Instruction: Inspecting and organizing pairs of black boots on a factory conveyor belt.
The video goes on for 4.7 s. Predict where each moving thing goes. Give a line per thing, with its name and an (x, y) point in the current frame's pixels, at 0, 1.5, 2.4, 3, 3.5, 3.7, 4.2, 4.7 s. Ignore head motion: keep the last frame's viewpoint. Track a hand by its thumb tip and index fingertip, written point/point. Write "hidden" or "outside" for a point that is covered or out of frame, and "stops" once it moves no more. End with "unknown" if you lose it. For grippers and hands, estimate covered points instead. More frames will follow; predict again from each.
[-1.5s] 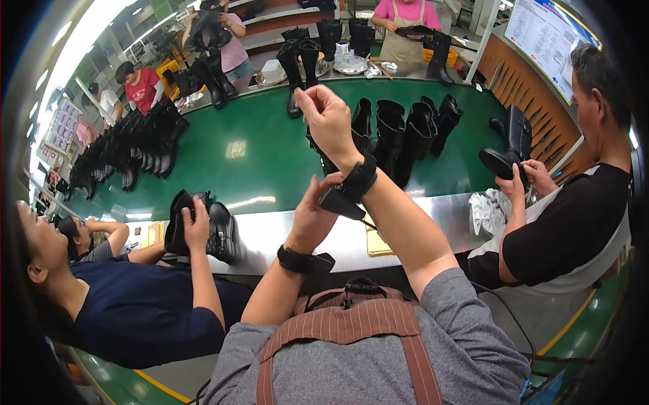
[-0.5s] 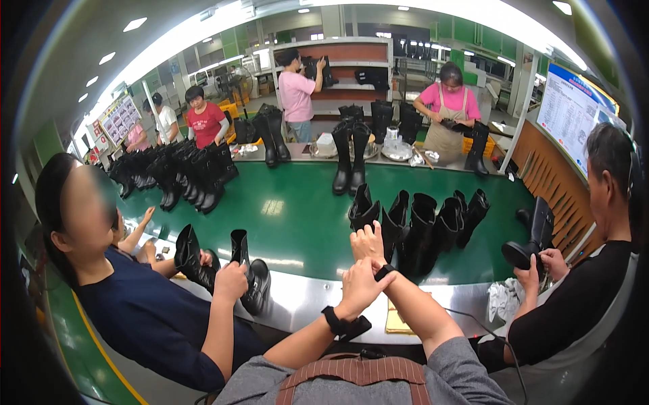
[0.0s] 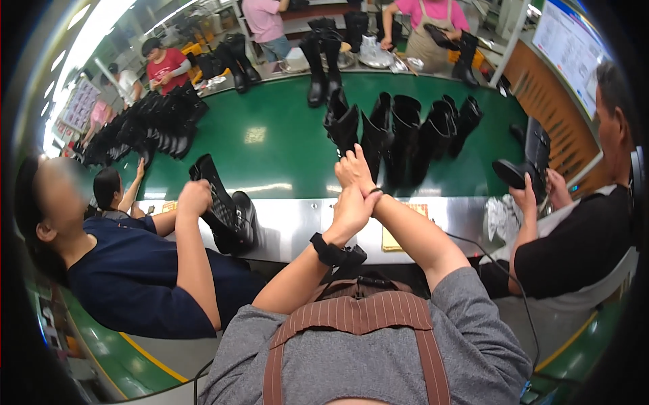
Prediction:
left hand: (378, 193)/(363, 200) (359, 189)/(382, 186) (309, 158)/(312, 159) (412, 235)/(419, 227) (419, 249)/(428, 241) (365, 220)/(367, 221) (381, 214)/(384, 224) (384, 217)/(387, 226)
right hand: (341, 169)/(344, 169) (381, 120)/(373, 129) (409, 214)/(409, 223) (450, 91)/(442, 104) (431, 79)/(430, 98) (410, 180)/(413, 188) (421, 240)/(427, 233) (442, 238)/(449, 234)

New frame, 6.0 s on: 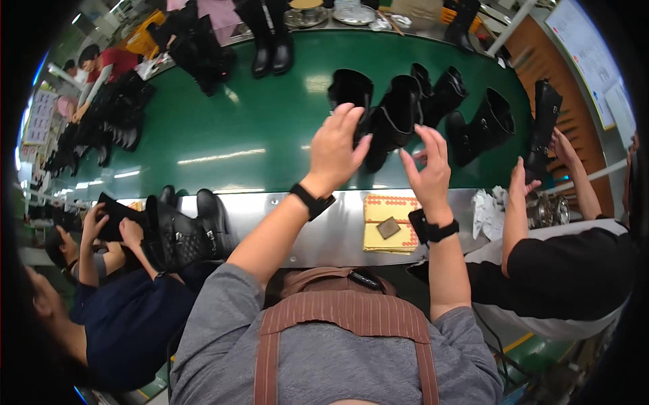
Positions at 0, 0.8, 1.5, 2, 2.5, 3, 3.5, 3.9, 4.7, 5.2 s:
tall black quilted boot: (350, 96) (250, 207) (252, 235) (247, 231) (260, 234) (259, 235) (255, 234) (255, 234) (260, 225) (242, 200)
tall black quilted boot: (393, 119) (329, 212) (350, 207) (350, 207) (350, 207) (350, 207) (369, 210) (368, 207) (362, 202) (401, 166)
left hand: (365, 136)/(357, 115) (268, 253)/(261, 237) (256, 292)/(261, 279) (243, 252)/(196, 253) (290, 250)/(282, 246) (289, 255)/(280, 250) (332, 229)/(330, 217) (336, 226)/(334, 233) (289, 266)/(275, 269) (302, 227)/(294, 212)
right hand: (406, 157)/(418, 136) (348, 245)/(364, 240) (308, 259)/(301, 244) (294, 234)/(287, 209) (294, 241)/(300, 244) (288, 261)/(289, 271) (346, 240)/(351, 227) (346, 239)/(349, 228) (347, 247)/(350, 231) (357, 205)/(358, 193)

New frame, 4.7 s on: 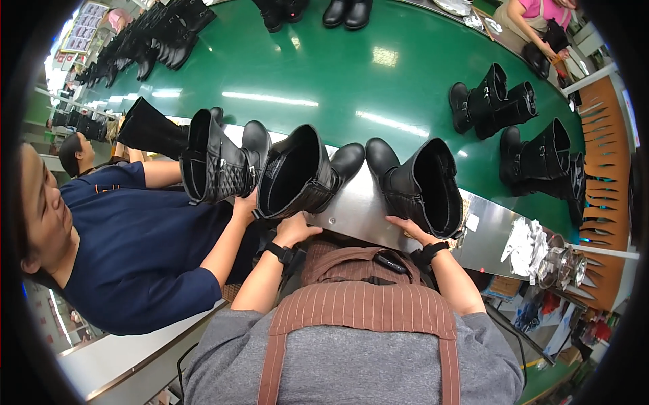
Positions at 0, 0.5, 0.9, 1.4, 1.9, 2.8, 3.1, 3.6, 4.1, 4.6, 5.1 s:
tall black quilted boot: (304, 174) (298, 143) (304, 107) (291, 115) (409, 101) (347, 63) (349, 65) (347, 70) (397, 102) (403, 134) (392, 9)
tall black quilted boot: (418, 184) (472, 163) (506, 162) (495, 155) (491, 116) (409, 61) (413, 63) (416, 66) (494, 145) (441, 176) (416, 39)
left hand: (323, 225)/(305, 223) (357, 190)/(352, 171) (383, 159)/(382, 134) (363, 152)/(365, 135) (337, 131)/(369, 130) (321, 133)/(346, 124) (321, 137)/(348, 128) (327, 142)/(355, 132) (322, 147)/(346, 138) (346, 145)/(370, 149) (311, 156)/(319, 159)
right hand: (386, 223)/(392, 209) (418, 185)/(421, 174) (445, 179)/(445, 164) (422, 180)/(421, 161) (454, 145)/(425, 139) (445, 135)/(416, 126) (444, 139)/(414, 131) (443, 148)/(414, 138) (469, 163)/(512, 93) (464, 86)/(402, 1) outside

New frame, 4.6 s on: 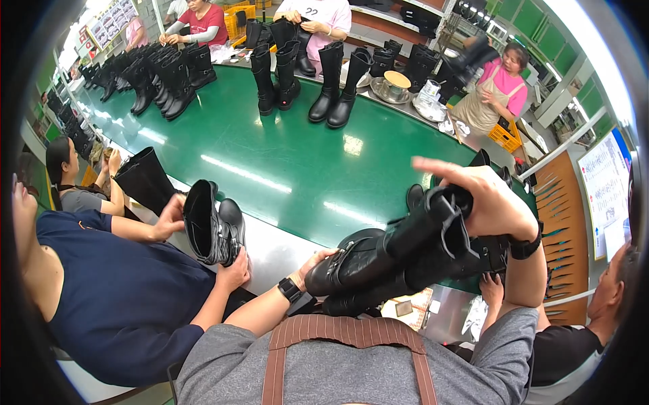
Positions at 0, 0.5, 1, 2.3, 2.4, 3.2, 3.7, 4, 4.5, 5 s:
tall black quilted boot: (390, 248) (388, 129) (387, 110) stops
tall black quilted boot: (416, 278) (401, 157) (397, 127) (400, 118) stops
shorter black buckled boot: (437, 198) (437, 198) (437, 198) (437, 198) (437, 198) (355, 254) (327, 258) stops
shorter black buckled boot: (462, 207) (462, 207) (462, 207) (462, 207) (462, 207) (385, 254) (373, 263) stops
left hand: (337, 249)/(356, 254) (291, 247)/(298, 251) (288, 255)/(296, 259) (289, 247)/(294, 249) (290, 250)/(295, 252) (362, 287)/(357, 231) (327, 289)/(326, 244) (328, 287)/(319, 248) (327, 286)/(319, 246) (324, 287)/(317, 242)
right hand: (445, 229)/(423, 171) (420, 103)/(433, 102) (407, 94)/(419, 96) (457, 209)/(462, 180) (449, 209)/(452, 180) (367, 286)/(376, 267) (397, 285)/(402, 261) (509, 256)/(514, 239) (489, 283)/(480, 279) (470, 251)/(452, 250)

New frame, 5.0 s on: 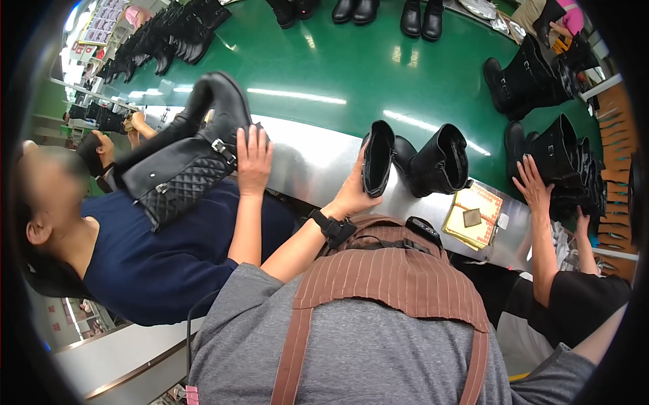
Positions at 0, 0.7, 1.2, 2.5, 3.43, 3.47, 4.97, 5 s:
shorter black buckled boot: (377, 159) (365, 159) (355, 162) (342, 136) (360, 165) (359, 162) (424, 210) (427, 217)
shorter black buckled boot: (434, 162) (434, 162) (459, 178) (456, 184) (426, 178) (414, 176) (499, 206) (497, 205)
left hand: (379, 194)/(366, 140) (366, 192)/(366, 167) (368, 189)/(365, 180) (376, 179)/(369, 164) (386, 177)/(394, 179) (384, 177)/(393, 179) (353, 142)/(387, 141) (356, 140)/(390, 139)
right hand: (541, 165)/(522, 160) (496, 152)/(494, 132) (483, 179)/(488, 190) (502, 215)/(504, 209) (424, 181)/(450, 145) (424, 183)/(448, 144) (479, 141)/(451, 124) (478, 141)/(451, 125)

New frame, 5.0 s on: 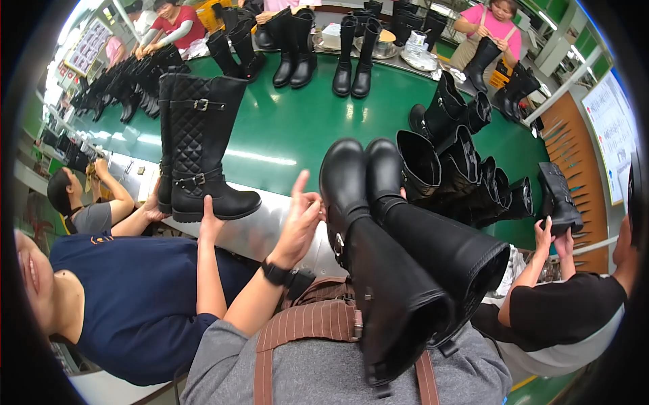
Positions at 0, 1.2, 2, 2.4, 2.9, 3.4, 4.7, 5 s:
shorter black buckled boot: (377, 258) (320, 140) (294, 187) (333, 242) (347, 77) (382, 65) (372, 67) (372, 67)
shorter black buckled boot: (431, 238) (367, 137) (334, 244) (362, 283) (357, 126) (396, 82) (390, 70) (390, 70)
left hand: (314, 203)/(340, 200) (289, 203)/(315, 192) (298, 215)/(316, 200) (305, 227)/(320, 209) (302, 195)/(315, 195) (294, 213)/(307, 221) (380, 175)/(383, 161) (326, 176)/(328, 167)
right hand: (409, 193)/(386, 184) (391, 200)/(365, 194) (378, 250)/(412, 185) (383, 265)/(335, 228) (391, 45)/(405, 44) (396, 51)/(407, 54) (447, 185)/(458, 167) (456, 115)/(459, 106)

